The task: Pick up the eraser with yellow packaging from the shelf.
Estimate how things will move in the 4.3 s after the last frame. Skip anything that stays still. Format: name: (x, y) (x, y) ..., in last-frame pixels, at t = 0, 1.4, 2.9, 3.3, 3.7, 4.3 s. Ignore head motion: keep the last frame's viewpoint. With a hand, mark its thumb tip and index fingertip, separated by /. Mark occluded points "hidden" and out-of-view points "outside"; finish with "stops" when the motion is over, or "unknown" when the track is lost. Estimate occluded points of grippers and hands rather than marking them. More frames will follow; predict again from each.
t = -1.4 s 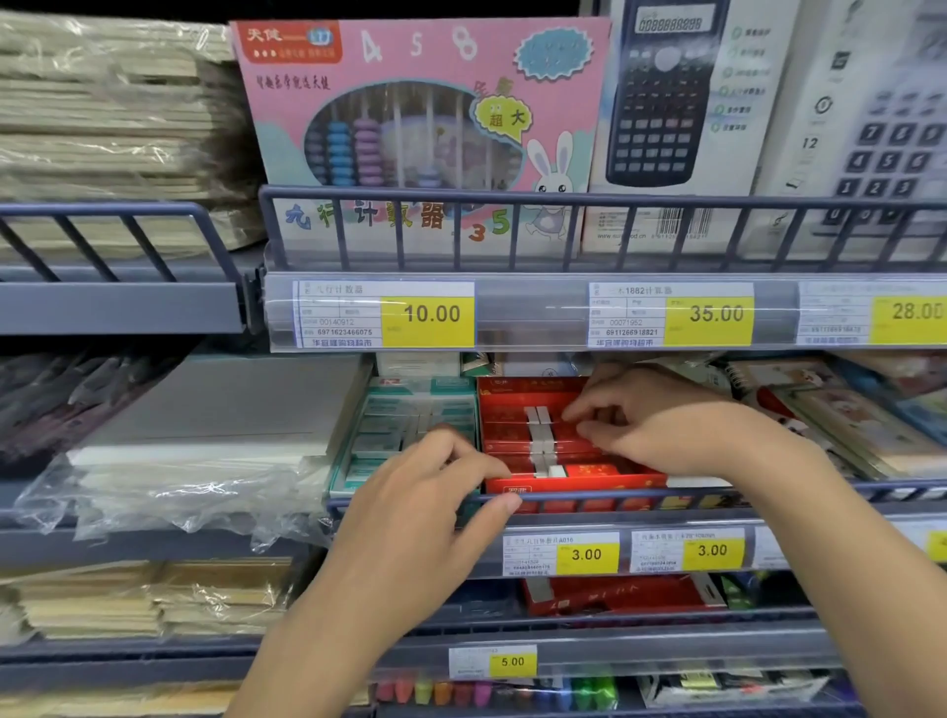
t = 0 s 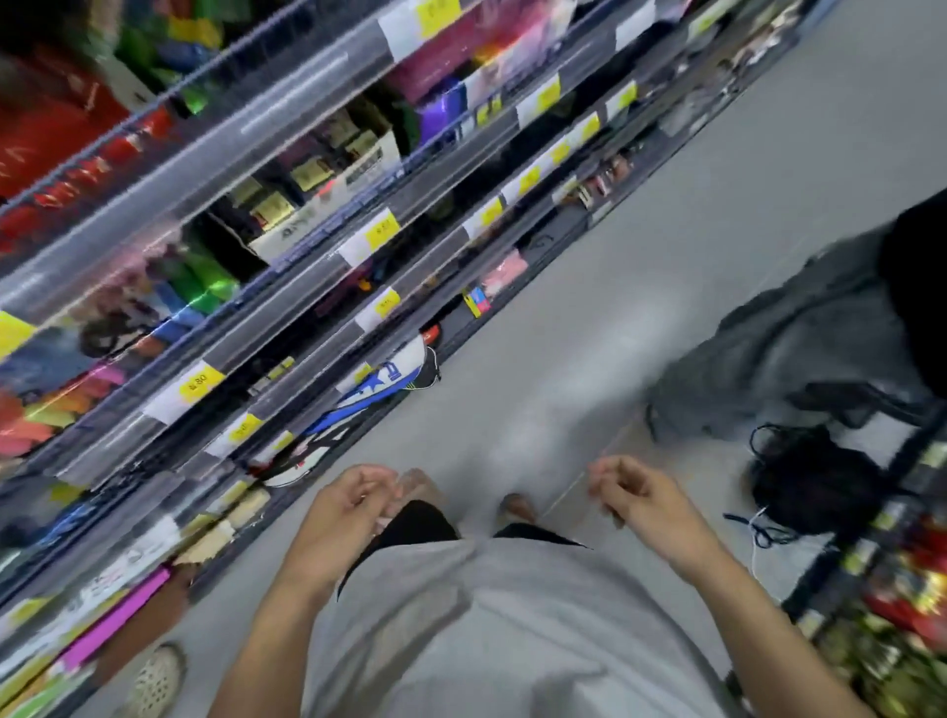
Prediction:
left hand: (388, 484)/(397, 481) (743, 39)/(752, 34) outside outside outside outside
right hand: (597, 485)/(587, 479) (892, 43)/(886, 34) outside outside outside outside

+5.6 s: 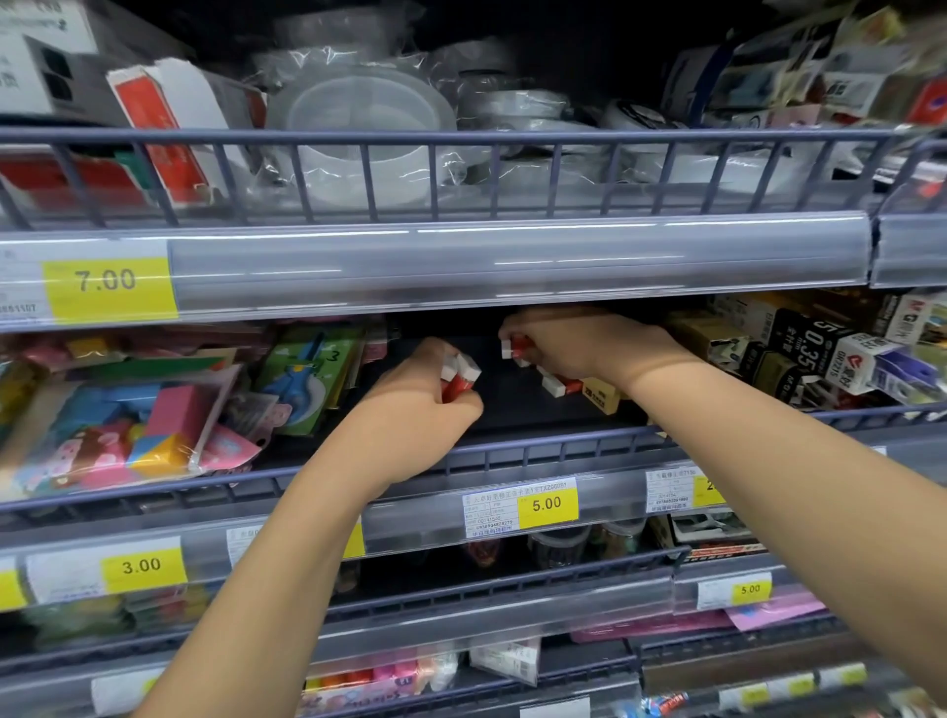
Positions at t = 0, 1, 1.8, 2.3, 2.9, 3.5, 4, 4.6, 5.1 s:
bunch of red and white erasers: (459, 378) (443, 370) (434, 365) (446, 367) (446, 369) (437, 364) (410, 426) outside outside
red and white eraser: hidden (523, 356) (514, 347) (469, 341) hidden hidden hidden hidden hidden
red and white eraser: (561, 385) (561, 385) (561, 385) (561, 385) (559, 383) (514, 346) (567, 433) outside outside
left hand: (473, 388)/(472, 377) (466, 393)/(452, 357) (462, 383)/(456, 362) (480, 392)/(474, 344) (469, 389)/(464, 360) (464, 386)/(465, 349) (461, 450)/(456, 407) outside outside
right hand: (523, 351)/(499, 348) (528, 342)/(501, 328) (519, 357)/(517, 361) (477, 365)/(465, 337) (558, 375)/(537, 373) (511, 365)/(507, 350) (558, 411)/(543, 391) outside outside

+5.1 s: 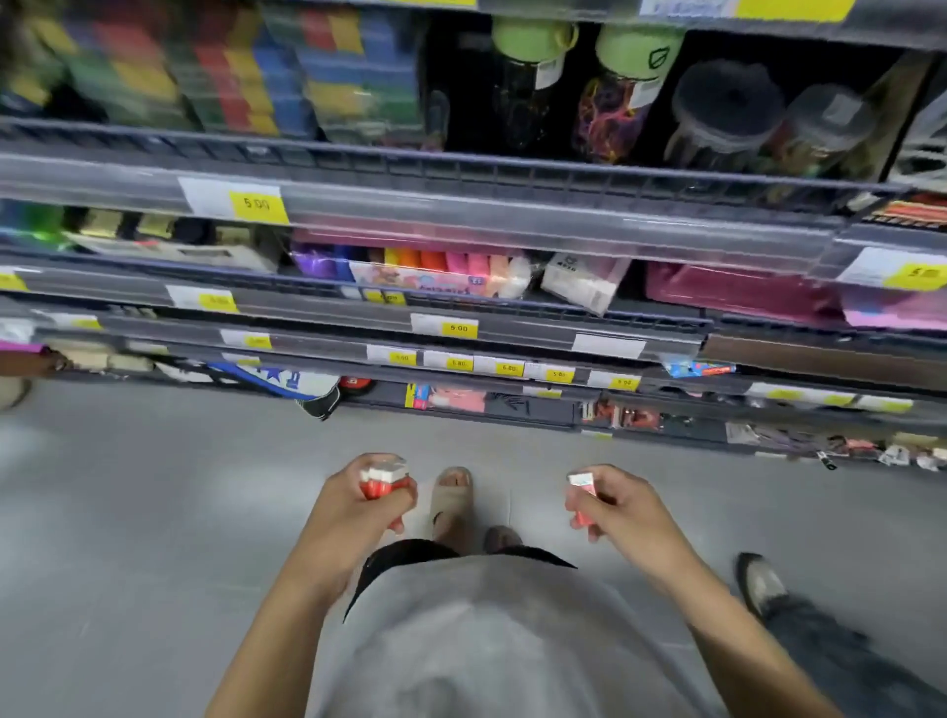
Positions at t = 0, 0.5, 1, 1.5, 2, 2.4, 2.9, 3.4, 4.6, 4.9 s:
bunch of red and white erasers: (383, 480) (177, 697) outside outside outside outside outside outside outside outside
red and white eraser: (583, 497) (316, 510) (113, 561) outside outside outside hidden outside hidden hidden
left hand: (407, 502)/(408, 473) (225, 691)/(207, 668) outside outside outside outside outside outside outside outside
right hand: (568, 492)/(567, 487) (305, 512)/(300, 504) (120, 561)/(116, 562) outside outside outside outside outside outside outside

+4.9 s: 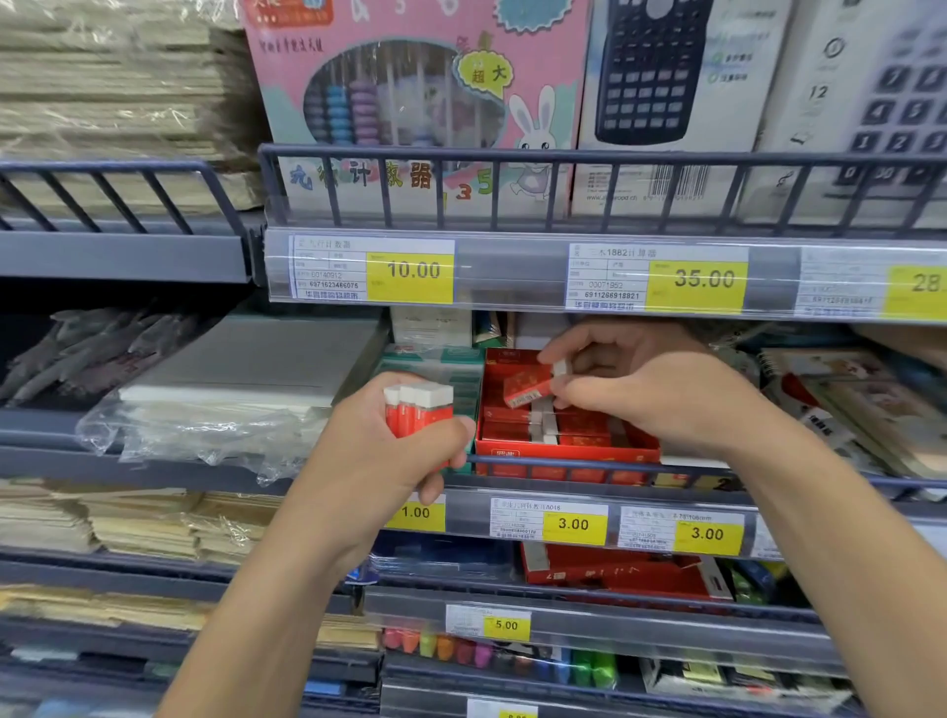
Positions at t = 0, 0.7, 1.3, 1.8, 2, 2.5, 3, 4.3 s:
bunch of red and white erasers: (419, 410) (432, 418) (453, 415) (437, 388) (404, 384) (409, 386) (408, 388) (430, 393)
red and white eraser: (534, 383) (514, 431) hidden hidden hidden hidden hidden hidden
red and white eraser: hidden hidden (501, 418) (521, 397) (533, 410) (520, 428) (511, 434) (514, 434)
left hand: (472, 429)/(448, 402) (492, 430)/(461, 409) (528, 428)/(484, 420) (492, 375)/(466, 391) (452, 363)/(425, 388) (455, 373)/(428, 391) (454, 374)/(433, 390) (479, 385)/(463, 392)
right hand: (553, 387)/(538, 361) (520, 433)/(517, 419) (497, 404)/(493, 391) (534, 386)/(526, 378) (537, 399)/(536, 391) (516, 418)/(527, 418) (502, 422)/(516, 418) (539, 441)/(586, 433)

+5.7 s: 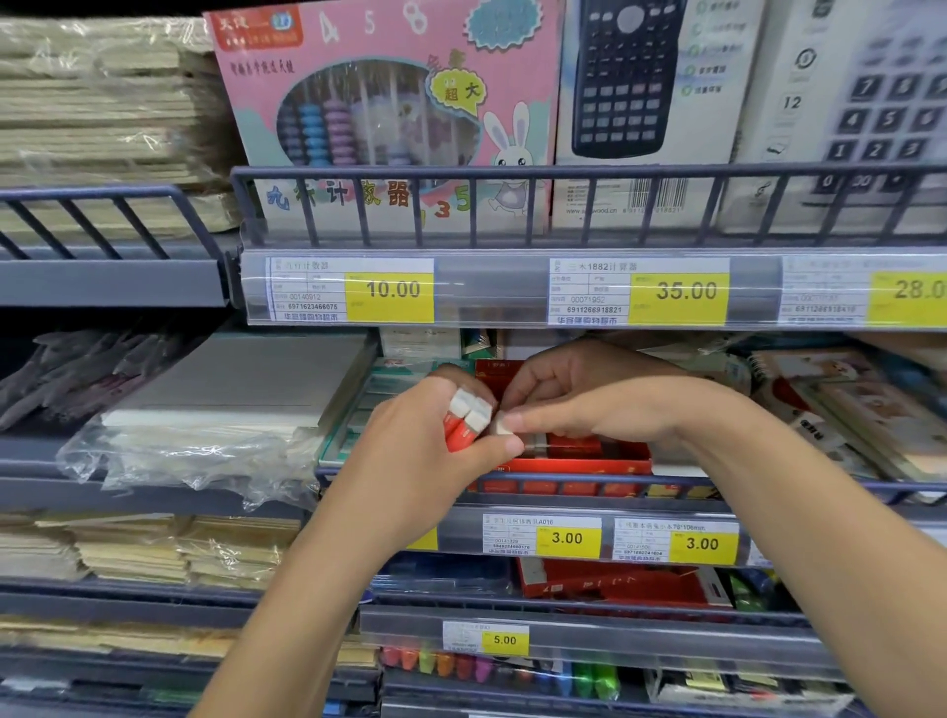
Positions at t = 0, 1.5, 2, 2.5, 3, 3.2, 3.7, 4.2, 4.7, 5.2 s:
bunch of red and white erasers: (466, 419) (420, 429) (417, 424) (437, 432) (420, 421) (419, 418) (393, 394) (430, 407) (472, 399) (588, 382)
red and white eraser: (505, 425) (504, 451) (500, 454) (500, 454) (500, 454) (500, 454) (500, 454) (500, 454) hidden hidden
red and white eraser: hidden hidden hidden (468, 441) (491, 413) (495, 411) (515, 372) (498, 396) stops
left hand: (521, 434)/(488, 421) (472, 441)/(456, 426) (457, 427)/(458, 424) (475, 423)/(481, 424) (473, 410)/(482, 413) (469, 406)/(482, 414) (411, 396)/(415, 397) (447, 394)/(457, 377) (465, 376)/(451, 376) (529, 471)/(515, 453)
right hand: (500, 420)/(504, 419) (517, 450)/(514, 441) (564, 428)/(606, 435) (542, 403)/(576, 415) (509, 395)/(503, 386) (511, 429)/(490, 391) (512, 367)/(516, 361) (498, 394)/(503, 385) (474, 431)/(475, 382) (577, 386)/(569, 374)

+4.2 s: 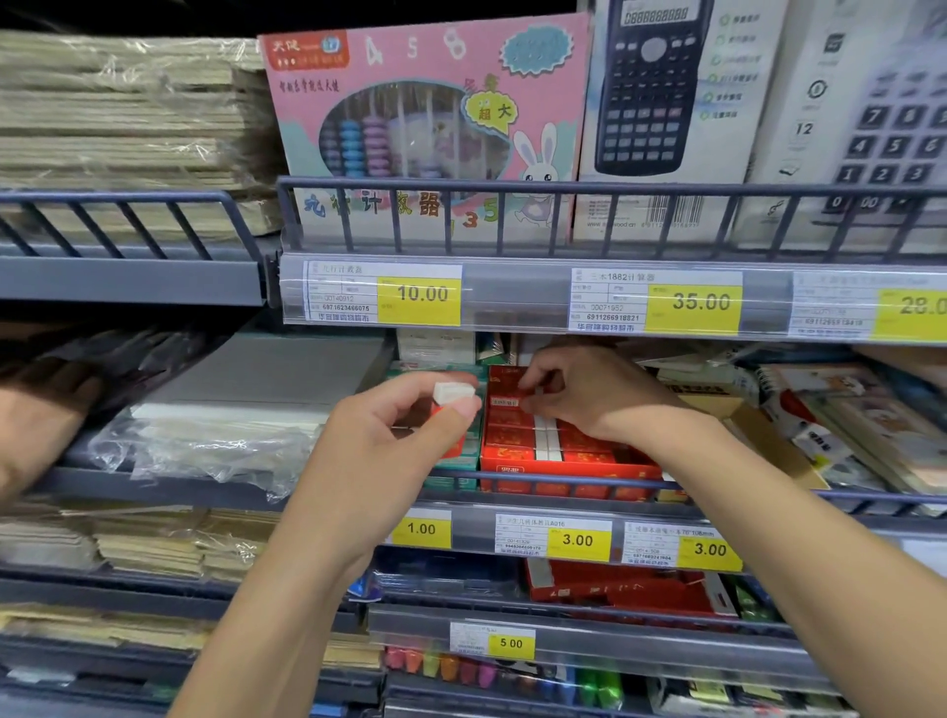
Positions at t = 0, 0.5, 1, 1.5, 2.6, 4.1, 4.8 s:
bunch of red and white erasers: (451, 407) (491, 402) (601, 389) (588, 394) hidden hidden hidden
left hand: (468, 396)/(478, 379) (484, 379)/(471, 379) (544, 472)/(530, 456) (535, 476)/(528, 462) outside outside outside
right hand: (512, 399)/(517, 390) (492, 431)/(494, 385) (589, 393)/(582, 381) (571, 401)/(562, 390) outside outside outside

